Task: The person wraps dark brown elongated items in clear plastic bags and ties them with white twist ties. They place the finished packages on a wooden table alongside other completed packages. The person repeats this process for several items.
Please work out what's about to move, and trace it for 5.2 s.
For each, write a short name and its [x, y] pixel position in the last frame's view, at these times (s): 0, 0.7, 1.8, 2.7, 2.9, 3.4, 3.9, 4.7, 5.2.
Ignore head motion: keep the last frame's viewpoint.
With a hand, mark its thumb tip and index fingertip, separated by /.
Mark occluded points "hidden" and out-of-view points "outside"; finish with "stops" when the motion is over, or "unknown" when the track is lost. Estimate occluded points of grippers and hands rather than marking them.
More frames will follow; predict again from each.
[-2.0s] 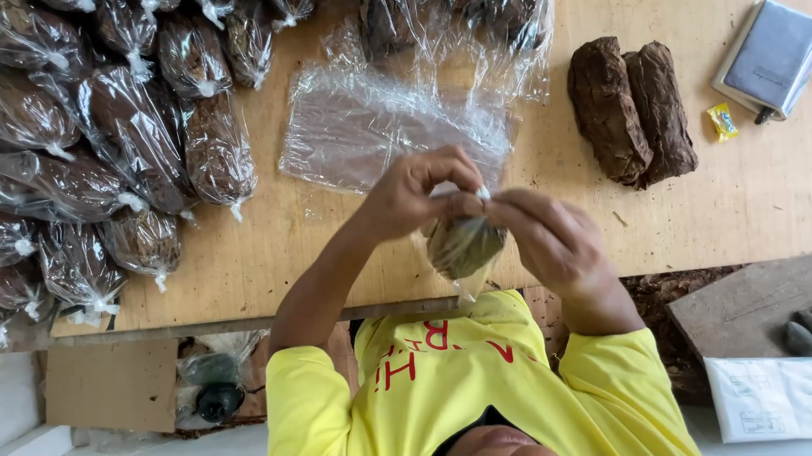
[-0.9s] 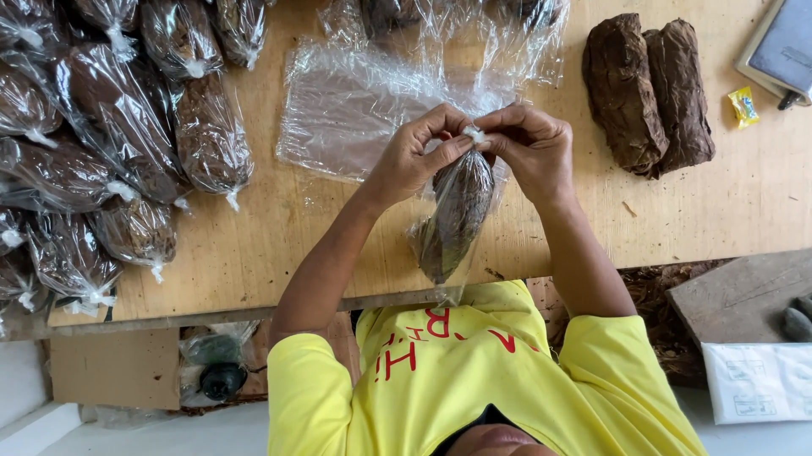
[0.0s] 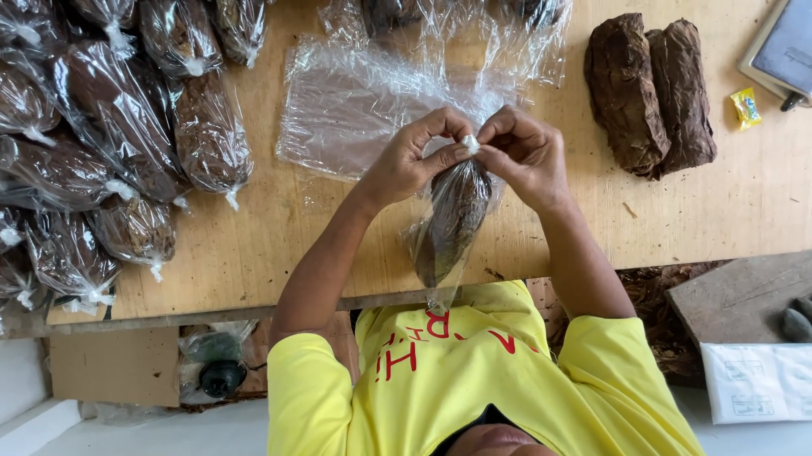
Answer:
brown leaf roll in a knotted clear bag: [453, 220] [441, 221] [448, 232] [448, 224] [454, 226] [448, 215] [451, 229] [439, 229] [437, 231]
left hand: [473, 153]/[470, 148] [448, 138]/[449, 135] [456, 159]/[459, 153] [453, 151]/[451, 147] [454, 150]/[459, 139] [448, 146]/[446, 145] [461, 160]/[458, 154] [461, 153]/[456, 142] [466, 150]/[459, 150]

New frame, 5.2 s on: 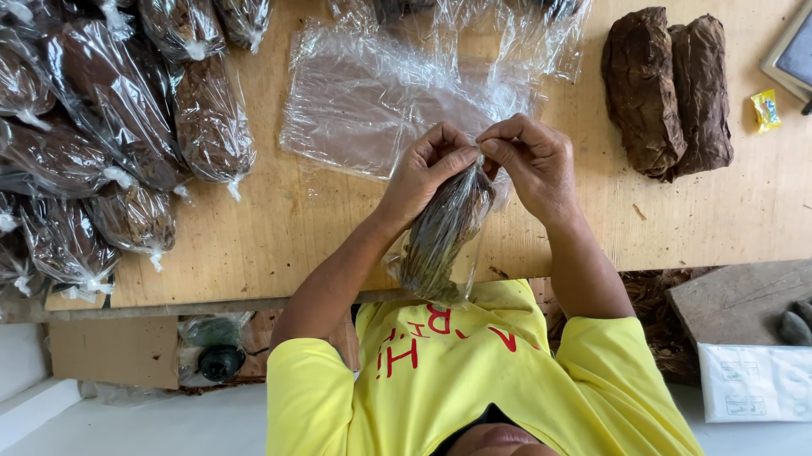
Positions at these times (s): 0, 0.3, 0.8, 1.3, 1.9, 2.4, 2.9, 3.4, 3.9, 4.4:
brown leaf roll in a knotted clear bag: [445, 231] [455, 214] [466, 197] [465, 194] [456, 132] [464, 109] [460, 101] [448, 86] [469, 104] [468, 89]
left hand: [478, 148]/[471, 147] [464, 128]/[454, 127] [436, 120]/[442, 105] [406, 94]/[426, 93] [421, 118]/[409, 76] [417, 115]/[397, 56] [423, 108]/[388, 72] [400, 92]/[369, 62] [429, 116]/[399, 72] [421, 121]/[382, 55]
right hand: [486, 140]/[483, 140] [473, 153]/[477, 100] [443, 195]/[459, 103] [445, 193]/[458, 108] [516, 135]/[511, 93] [535, 90]/[526, 76] [488, 119]/[533, 70] [514, 126]/[539, 70] [598, 67]/[584, 58] [551, 84]/[558, 90]

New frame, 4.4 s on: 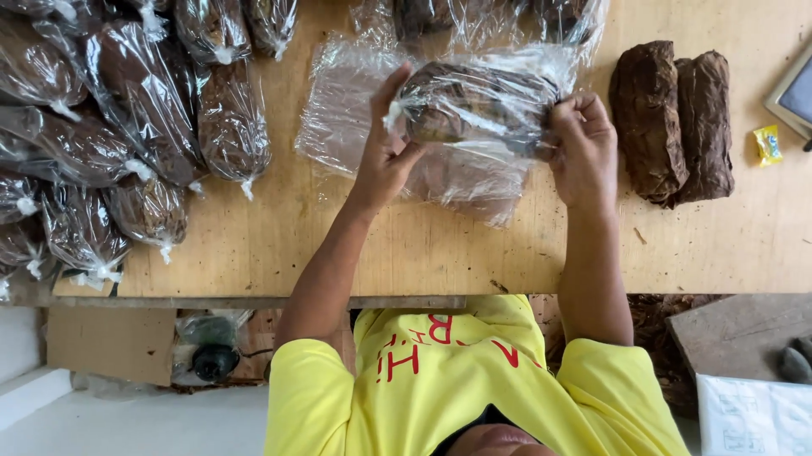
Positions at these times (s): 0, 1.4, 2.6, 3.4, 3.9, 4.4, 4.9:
brown leaf roll in a knotted clear bag: [477, 109] [444, 90] [453, 99] [467, 119] [493, 110] [483, 121] [473, 122]
left hand: [431, 136]/[399, 73] [368, 87]/[375, 85] [409, 105]/[375, 74] [421, 116]/[398, 83] [366, 100]/[391, 70] [382, 102]/[384, 89] [433, 121]/[408, 76]
right hand: [557, 109]/[563, 115] [495, 128]/[497, 147] [519, 125]/[537, 102] [499, 133]/[518, 102] [544, 116]/[552, 112] [541, 119]/[555, 115] [577, 96]/[566, 98]

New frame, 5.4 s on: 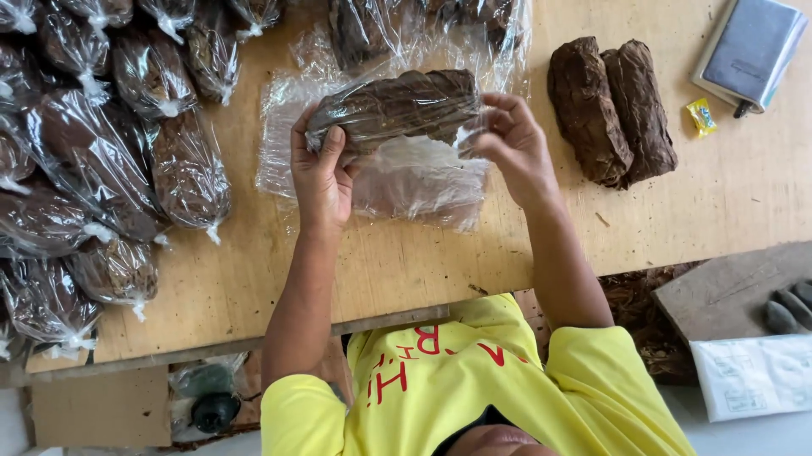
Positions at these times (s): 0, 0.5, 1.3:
brown leaf roll in a knotted clear bag: [396, 111] [436, 132] [308, 100]
left hand: [339, 127]/[316, 109] [382, 158]/[356, 107] [302, 155]/[310, 147]
right hand: [475, 134]/[484, 99] [503, 112]/[504, 112] [484, 163]/[478, 148]

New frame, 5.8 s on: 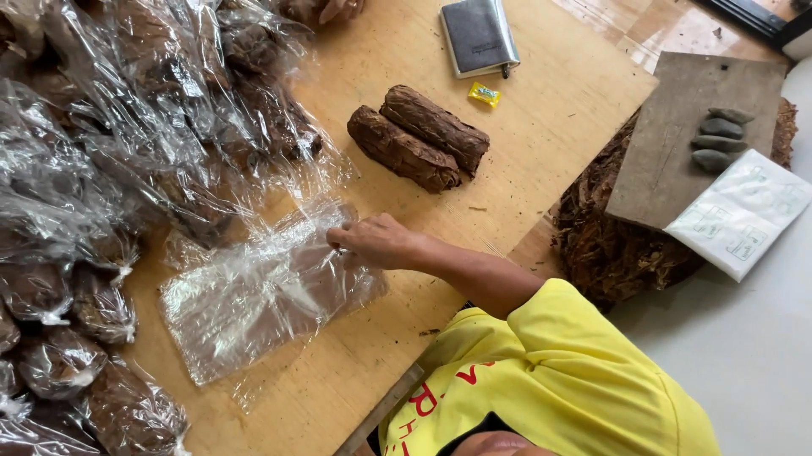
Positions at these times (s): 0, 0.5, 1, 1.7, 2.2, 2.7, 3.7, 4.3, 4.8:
right hand: [352, 266]/[340, 246] [350, 265]/[338, 244] [328, 227]/[327, 222] [316, 244]/[313, 237] [332, 196]/[332, 197] [320, 220]/[313, 200] [360, 265]/[369, 257] [364, 273]/[355, 246] [403, 166]/[403, 135]

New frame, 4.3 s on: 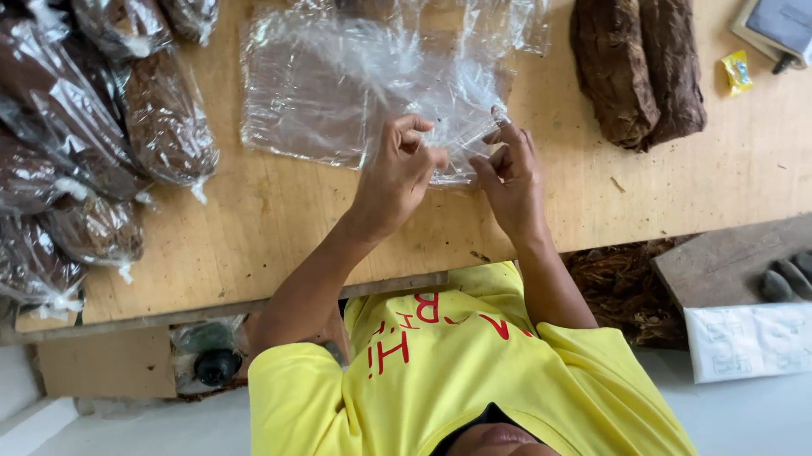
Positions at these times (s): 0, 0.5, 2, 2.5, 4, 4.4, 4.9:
brown rolled leaf bundle: [613, 66] [619, 50] [597, 91] [607, 81] [481, 159] [470, 170] [478, 158]
clear plastic bag: [387, 99] [382, 95] [388, 93] [385, 95] [384, 85] [420, 78] [468, 89]
left hand: [434, 155]/[438, 157] [410, 144]/[442, 120] [410, 141]/[447, 117] [412, 144]/[444, 121] [452, 174]/[486, 154] [464, 202]/[499, 186] [455, 192]/[437, 140]
right hand: [475, 159]/[492, 126] [612, 80]/[658, 44] [617, 105]/[608, 80] [593, 103]/[635, 63] [498, 169]/[494, 136] [486, 177]/[481, 141] [495, 163]/[492, 145]

